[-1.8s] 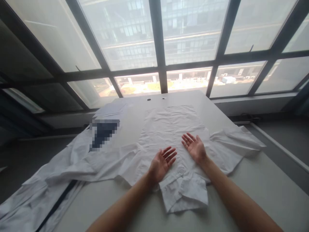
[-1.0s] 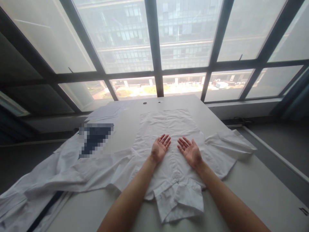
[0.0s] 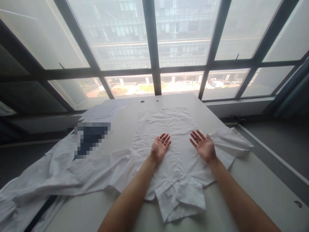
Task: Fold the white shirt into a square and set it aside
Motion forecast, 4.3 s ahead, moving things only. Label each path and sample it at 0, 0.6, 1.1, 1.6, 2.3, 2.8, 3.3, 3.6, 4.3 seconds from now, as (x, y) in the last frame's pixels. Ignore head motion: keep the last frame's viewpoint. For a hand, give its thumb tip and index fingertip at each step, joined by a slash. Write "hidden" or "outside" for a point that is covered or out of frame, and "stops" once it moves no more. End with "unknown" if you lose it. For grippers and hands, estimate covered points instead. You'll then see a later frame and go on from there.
left hand: (159, 137)/(164, 133) (159, 136)/(161, 133) (156, 136)/(161, 134) (157, 136)/(160, 134) (157, 137)/(161, 135) (158, 136)/(163, 134) (156, 136)/(161, 134) (129, 125)/(132, 122) (146, 115)/(148, 112)
right hand: (206, 135)/(198, 131) (208, 134)/(201, 131) (184, 130)/(177, 130) (194, 120)/(187, 118) (205, 117)/(197, 114) (186, 129)/(179, 127) stops

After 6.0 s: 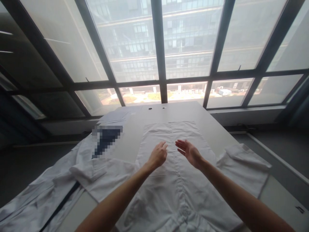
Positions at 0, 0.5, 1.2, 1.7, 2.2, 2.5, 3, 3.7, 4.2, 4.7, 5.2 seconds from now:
left hand: (166, 151)/(168, 145) (168, 148)/(168, 142) (168, 149)/(169, 142) (169, 149)/(169, 142) (169, 149)/(169, 142) (168, 149)/(169, 142) (168, 148)/(169, 142) (168, 136)/(170, 136) (162, 117)/(164, 115) (146, 125)/(148, 123) (158, 130)/(161, 129)
right hand: (185, 140)/(178, 141) (192, 130)/(186, 131) (181, 128)/(174, 132) (189, 119)/(183, 118) (187, 118)/(182, 117) (184, 126)/(177, 128) (202, 124)/(197, 122) (178, 132)/(172, 133) stops

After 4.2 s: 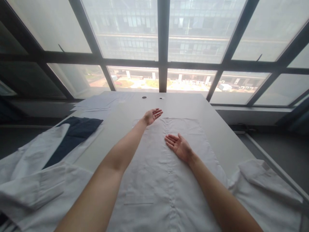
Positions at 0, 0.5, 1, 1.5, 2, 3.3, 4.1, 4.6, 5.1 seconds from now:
left hand: (158, 111)/(161, 109) (135, 120)/(138, 117) (151, 130)/(155, 129) (144, 136)/(147, 131) (128, 207)/(139, 188) (146, 175)/(148, 159) unknown
right hand: (178, 134)/(170, 134) (177, 134)/(170, 134) (177, 134)/(170, 134) (177, 134)/(171, 133) (191, 161)/(187, 154) (201, 166)/(200, 155) (193, 176)/(191, 162) stops

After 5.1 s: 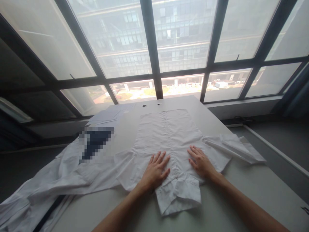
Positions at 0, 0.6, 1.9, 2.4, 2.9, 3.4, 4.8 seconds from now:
white shirt: (170, 151) (170, 151) (170, 151) (172, 157) (172, 157) (174, 157) (172, 157)
left hand: (169, 170)/(170, 157) (169, 170)/(170, 157) (166, 169)/(170, 160) (166, 169)/(170, 160) (166, 169)/(170, 160) (166, 169)/(170, 160) (179, 156)/(176, 148)
right hand: (190, 159)/(187, 150) (190, 159)/(187, 150) (248, 148)/(244, 145) (247, 147)/(243, 149) (247, 147)/(244, 149) (237, 151)/(237, 137) (245, 147)/(242, 141)

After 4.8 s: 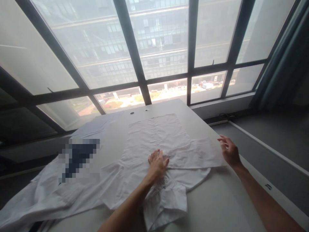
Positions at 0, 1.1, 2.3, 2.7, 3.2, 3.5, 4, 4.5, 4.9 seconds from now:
left hand: (166, 158)/(164, 152) (135, 146)/(132, 144) (135, 131)/(133, 129) (132, 135)/(132, 130) (157, 142)/(160, 139) (191, 162)/(195, 153) (199, 171)/(198, 156) unknown
right hand: (221, 142)/(218, 136) (218, 143)/(215, 143) (198, 159)/(194, 153) (201, 168)/(195, 154) (201, 165)/(196, 152) (201, 155)/(196, 149) (194, 144)/(190, 140) (189, 138)/(190, 139) (189, 137)/(190, 139)

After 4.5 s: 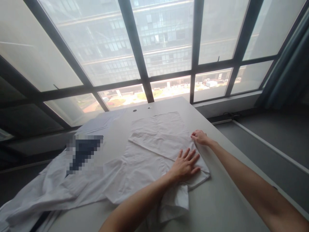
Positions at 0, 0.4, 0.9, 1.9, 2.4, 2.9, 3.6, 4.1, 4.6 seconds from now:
right hand: (192, 136)/(192, 137) (192, 136)/(192, 137) (185, 144)/(182, 138) (189, 142)/(185, 137) (188, 143)/(185, 137) (188, 143)/(185, 137) (185, 146)/(181, 139) (191, 157)/(187, 149) (191, 136)/(191, 138)

